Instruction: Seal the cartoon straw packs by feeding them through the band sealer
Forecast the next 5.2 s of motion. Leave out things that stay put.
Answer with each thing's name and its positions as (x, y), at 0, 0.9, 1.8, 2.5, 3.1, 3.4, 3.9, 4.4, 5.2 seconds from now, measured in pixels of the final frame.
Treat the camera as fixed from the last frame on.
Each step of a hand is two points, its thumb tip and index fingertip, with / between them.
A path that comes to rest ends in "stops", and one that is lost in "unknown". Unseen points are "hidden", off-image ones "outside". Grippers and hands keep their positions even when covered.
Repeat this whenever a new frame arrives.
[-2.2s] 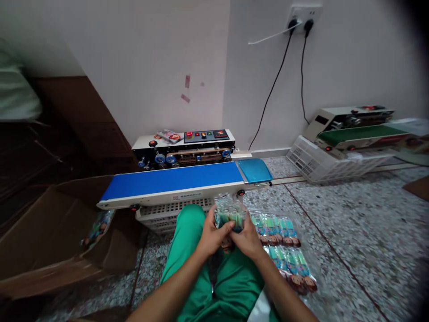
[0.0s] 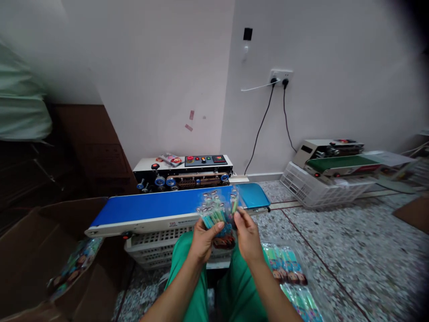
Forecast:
bunch of cartoon straw packs: (216, 217) (210, 192) (214, 190) (213, 191) (212, 190) (214, 191) stops
cartoon straw pack: (233, 206) (240, 190) (201, 184) hidden hidden hidden hidden hidden hidden
cartoon straw pack: hidden hidden (222, 183) (239, 189) (207, 188) (188, 188) (188, 188) (188, 188) hidden
cartoon straw pack: hidden hidden hidden hidden hidden hidden hidden (240, 190) (203, 182)
left hand: (224, 224)/(219, 215) (216, 191)/(213, 188) (220, 191)/(216, 186) (217, 189)/(213, 186) (218, 190)/(214, 186) (219, 190)/(217, 186) (222, 191)/(220, 188) (219, 191)/(217, 189) (219, 191)/(217, 189)
right hand: (237, 215)/(233, 208) (241, 183)/(241, 188) (221, 185)/(220, 185) (242, 183)/(241, 187) (219, 185)/(214, 184) (219, 185)/(220, 187) (222, 185)/(224, 188) (242, 179)/(242, 184) (219, 186)/(218, 187)

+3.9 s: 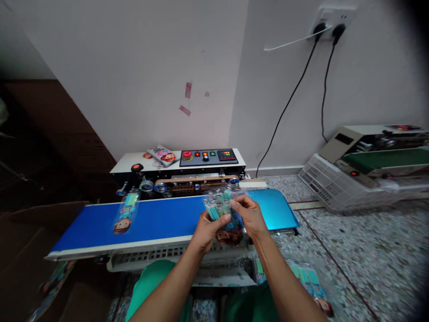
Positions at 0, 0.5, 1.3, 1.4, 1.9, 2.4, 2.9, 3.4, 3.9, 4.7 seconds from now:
bunch of cartoon straw packs: (221, 216) (219, 215) (219, 215) (218, 217) (216, 216) (215, 217) (216, 216) (213, 216) (214, 217) (210, 214)
cartoon straw pack: hidden (256, 204) (202, 196) (202, 196) (202, 196) (202, 196) hidden hidden hidden hidden
cartoon straw pack: hidden hidden hidden (231, 201) (250, 200) (235, 204) (186, 208) (186, 208) (186, 208) hidden
cartoon straw pack: hidden hidden hidden hidden hidden hidden hidden (253, 202) (216, 206) (136, 212)
left hand: (231, 216)/(227, 207) (226, 214)/(222, 207) (225, 214)/(222, 206) (225, 212)/(222, 205) (222, 210)/(220, 205) (222, 211)/(220, 206) (220, 209)/(218, 202) (221, 210)/(216, 204) (220, 209)/(216, 201) (214, 205)/(212, 201)
right hand: (231, 203)/(234, 206) (260, 188)/(258, 193) (226, 205)/(223, 204) (227, 203)/(227, 199) (254, 189)/(253, 189) (241, 189)/(241, 187) (228, 202)/(225, 201) (258, 190)/(257, 192) (225, 204)/(219, 202) (255, 188)/(252, 191)

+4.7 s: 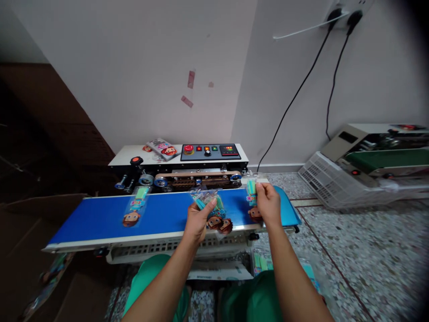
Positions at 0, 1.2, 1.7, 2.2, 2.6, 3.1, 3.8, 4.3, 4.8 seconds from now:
cartoon straw pack: (253, 199) (172, 204) (172, 204) hidden hidden hidden hidden hidden hidden
cartoon straw pack: hidden (254, 195) (235, 194) (188, 196) (188, 196) (188, 196) hidden hidden hidden
cartoon straw pack: hidden hidden hidden (234, 202) (252, 197) (206, 194) (206, 194) (206, 194) hidden
cartoon straw pack: hidden hidden hidden (204, 208) (211, 211) (219, 204) (244, 192) (239, 237) (239, 237)
left hand: (216, 201)/(213, 196) (212, 198)/(208, 194) (217, 201)/(212, 198) (216, 201)/(212, 196) (223, 205)/(217, 201) (229, 209)/(225, 201) (238, 215)/(235, 210) (255, 240)/(252, 228) (283, 294)/(286, 279)
right hand: (258, 184)/(254, 187) (260, 186)/(255, 188) (242, 185)/(241, 184) (240, 193)/(235, 193) (255, 186)/(253, 188) (231, 197)/(226, 198) (251, 184)/(249, 186) (311, 240)/(304, 236) (292, 281)/(297, 281)

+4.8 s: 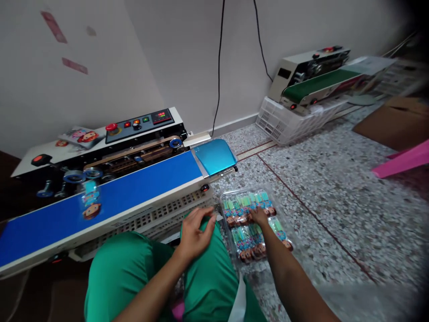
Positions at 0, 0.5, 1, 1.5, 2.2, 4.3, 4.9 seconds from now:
bunch of cartoon straw packs: (250, 207) (247, 208) (243, 211) (245, 209) hidden (131, 162) (129, 165)
left hand: (213, 220)/(214, 209) (215, 215)/(217, 208) (216, 215)/(219, 209) (217, 214)/(220, 209) (217, 214)/(219, 211) (145, 166)/(142, 159) (140, 170)/(140, 165)
right hand: (250, 209)/(255, 208) (245, 206)/(252, 204) (239, 212)/(249, 202) (240, 207)/(250, 202) unknown

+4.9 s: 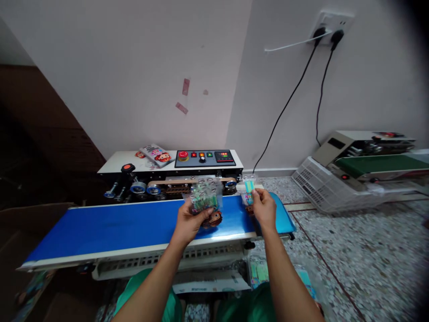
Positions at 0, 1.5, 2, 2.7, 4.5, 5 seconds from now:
bunch of cartoon straw packs: (207, 202) (215, 210) (211, 208) (213, 209) (207, 211) (209, 211)
cartoon straw pack: (249, 194) (136, 215) (136, 215) hidden hidden hidden
cartoon straw pack: hidden hidden hidden hidden (251, 199) (234, 200)
left hand: (213, 210)/(208, 202) (223, 214)/(219, 206) (216, 210)/(212, 204) (218, 212)/(213, 205) (214, 209)/(207, 201) (215, 209)/(210, 203)

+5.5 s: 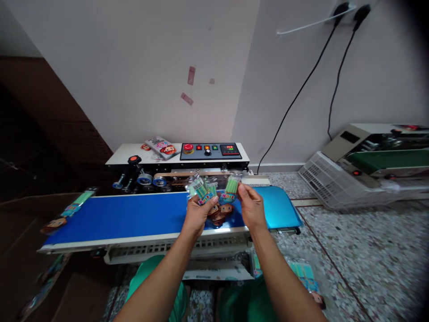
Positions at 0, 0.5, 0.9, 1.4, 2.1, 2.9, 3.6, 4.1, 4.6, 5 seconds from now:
cartoon straw pack: (229, 195) (254, 196) (226, 206) (226, 206) (226, 206) hidden hidden hidden hidden hidden
cartoon straw pack: hidden hidden hidden (228, 194) (239, 193) (247, 196) (185, 203) (185, 203) (185, 203) hidden
cartoon straw pack: hidden hidden hidden (203, 193) (203, 191) (211, 198) (258, 194) (241, 196) (241, 243) (241, 243)
left hand: (218, 198)/(216, 194) (222, 200)/(217, 200) (220, 199)/(216, 196) (217, 196)/(216, 189) (215, 194)/(212, 190) (219, 197)/(217, 197) (228, 204)/(225, 197) (229, 205)/(227, 199) (269, 249)/(264, 233) (282, 289)/(281, 272)
right hand: (242, 187)/(237, 185) (261, 186)/(259, 188) (233, 189)/(228, 186) (239, 191)/(234, 190) (249, 188)/(243, 188) (252, 184)/(251, 187) (261, 183)/(255, 185) (251, 183)/(250, 183) unknown

